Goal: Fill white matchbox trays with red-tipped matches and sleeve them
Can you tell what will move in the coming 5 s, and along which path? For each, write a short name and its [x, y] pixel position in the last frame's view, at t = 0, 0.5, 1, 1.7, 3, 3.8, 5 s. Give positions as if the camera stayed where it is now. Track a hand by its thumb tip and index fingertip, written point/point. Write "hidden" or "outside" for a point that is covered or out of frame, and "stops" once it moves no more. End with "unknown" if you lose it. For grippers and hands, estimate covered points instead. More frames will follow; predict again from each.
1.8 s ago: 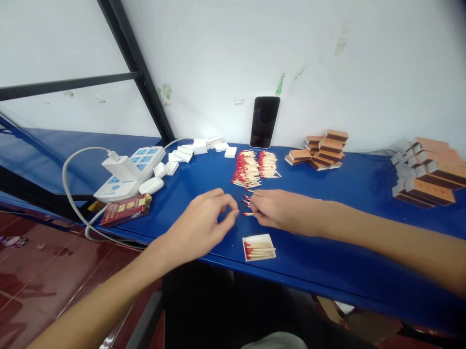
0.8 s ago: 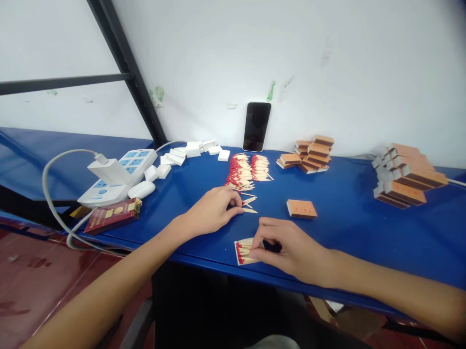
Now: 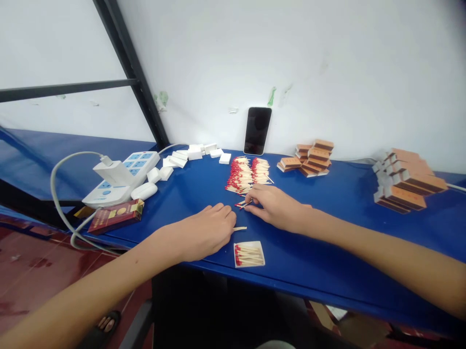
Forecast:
red-tipped match: hidden hidden hidden [245, 203] [260, 213] [262, 223] hidden
left hand: [232, 231]/[231, 231] [242, 258]/[240, 265] [244, 269]/[244, 241] [237, 259]/[242, 243] [246, 191]/[245, 190] [242, 197]/[240, 201] [245, 241]/[244, 248]
right hand: [247, 207]/[249, 207] [261, 217]/[267, 222] [268, 249]/[268, 258] [252, 202]/[252, 203] [271, 215]/[273, 218] [278, 226]/[277, 226] [264, 234]/[260, 228]

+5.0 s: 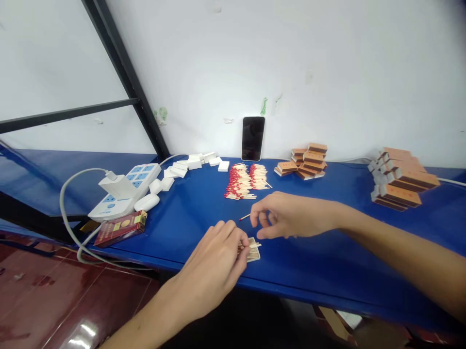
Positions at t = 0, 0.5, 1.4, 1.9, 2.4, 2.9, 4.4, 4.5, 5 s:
left hand: [244, 247]/[245, 254] [242, 262]/[243, 244] [237, 261]/[248, 250] [239, 259]/[242, 240] [238, 257]/[241, 238] [230, 259]/[238, 234] [240, 208]/[245, 209] [238, 207]/[246, 206] [226, 198]/[228, 197]
right hand: [262, 239]/[258, 233] [251, 247]/[251, 245] [251, 255]/[250, 246] [252, 212]/[256, 216] [252, 205]/[253, 201] [256, 203]/[257, 204] [255, 204]/[259, 207] [254, 203]/[257, 206] [251, 202]/[254, 205]

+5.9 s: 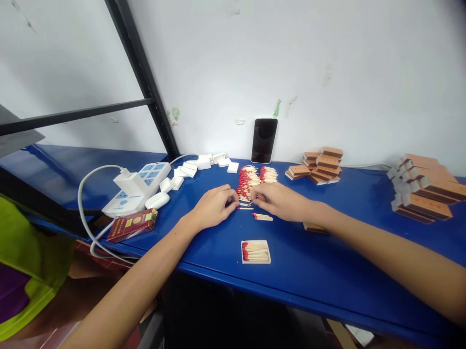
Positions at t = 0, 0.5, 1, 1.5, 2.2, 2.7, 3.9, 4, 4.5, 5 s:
small bunch of red-tipped matches: [262, 217] [262, 217] [262, 217] [262, 217] [259, 220] [259, 220] [262, 241] [262, 242] hidden hidden
red-tipped match: hidden hidden hidden hidden hidden hidden [226, 225] [225, 223] [261, 246] hidden
left hand: [237, 202]/[237, 205] [240, 207]/[239, 207] [236, 205]/[235, 206] [238, 206]/[238, 208] [244, 214]/[248, 213] [244, 220]/[249, 220] [217, 227]/[214, 232] [219, 228]/[215, 232] [245, 255]/[245, 255] [235, 212]/[234, 205]
right hand: [254, 202]/[256, 205] [257, 201]/[261, 205] [266, 209]/[272, 214] [264, 209]/[270, 215] [260, 222]/[266, 224] [261, 224]/[264, 225] [268, 241]/[275, 244] [264, 249]/[268, 252] [267, 229]/[270, 232] [263, 248]/[264, 245]

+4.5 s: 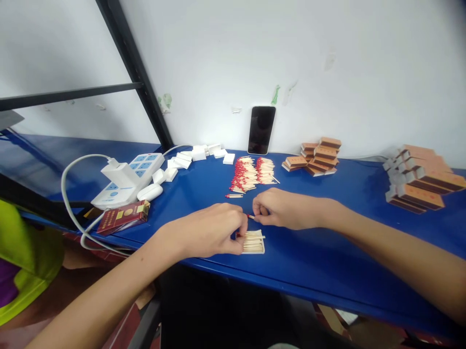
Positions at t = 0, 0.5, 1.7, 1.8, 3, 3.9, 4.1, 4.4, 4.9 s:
orange matchbox sleeve: hidden hidden hidden hidden hidden [281, 252] [281, 242] [274, 251] [447, 189]
red-tipped match: hidden [234, 196] [230, 213] [231, 213] [236, 207] hidden hidden hidden hidden
left hand: [239, 245]/[239, 245] [229, 203]/[228, 196] [225, 212]/[220, 219] [224, 213]/[220, 220] [233, 211]/[229, 216] [260, 261]/[254, 241] [261, 262]/[258, 241] [269, 268]/[270, 230] [196, 169]/[192, 157]
right hand: [261, 220]/[265, 222] [257, 238]/[258, 235] [239, 194]/[239, 196] [236, 195]/[237, 196] [267, 214]/[274, 221] [275, 266]/[262, 232] [280, 259]/[268, 230] [271, 269]/[259, 248] [447, 200]/[433, 189]

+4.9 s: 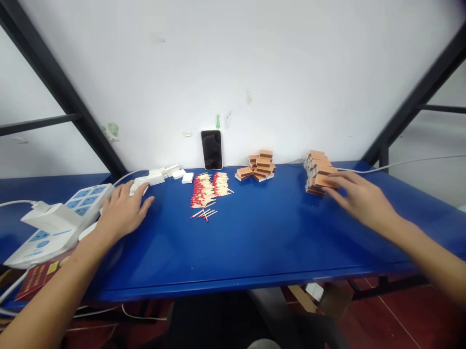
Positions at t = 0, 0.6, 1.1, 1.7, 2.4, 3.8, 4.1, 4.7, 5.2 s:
orange matchbox sleeve: [245, 172] [243, 170] [258, 205] hidden hidden hidden hidden [252, 209] [252, 209]
white matchbox tray: hidden hidden [139, 186] [144, 188] [203, 251] stops
left hand: [152, 196]/[148, 185] [146, 197]/[149, 186] [141, 193]/[141, 186] [148, 192]/[150, 190] [202, 230]/[209, 226] [203, 236]/[204, 240] [195, 216]/[195, 218] [192, 219]/[192, 222] [192, 208]/[194, 211]
right hand: [327, 187]/[322, 181] [253, 179]/[239, 168] [260, 211]/[248, 198] [207, 214]/[204, 216] [211, 216]/[214, 217] [214, 207]/[214, 209] [214, 206]/[213, 209] [218, 238]/[221, 241] [207, 204]/[209, 204]

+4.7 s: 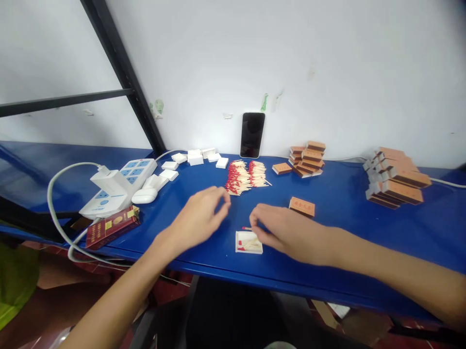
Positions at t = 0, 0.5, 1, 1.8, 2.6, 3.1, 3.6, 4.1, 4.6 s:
left hand: [231, 205]/[230, 208] [228, 194]/[228, 197] [249, 241]/[243, 249] [228, 195]/[227, 200] [249, 257]/[250, 245] [249, 242]/[248, 245] [246, 243]/[243, 247] [243, 252]/[239, 238] [245, 257]/[247, 244]
right hand: [258, 230]/[261, 235] [244, 192]/[245, 192] [249, 194]/[251, 195] [251, 247]/[253, 249] [262, 211]/[267, 215] [264, 234]/[265, 235] [263, 228]/[268, 233] [254, 240]/[258, 244] [250, 236]/[253, 240]

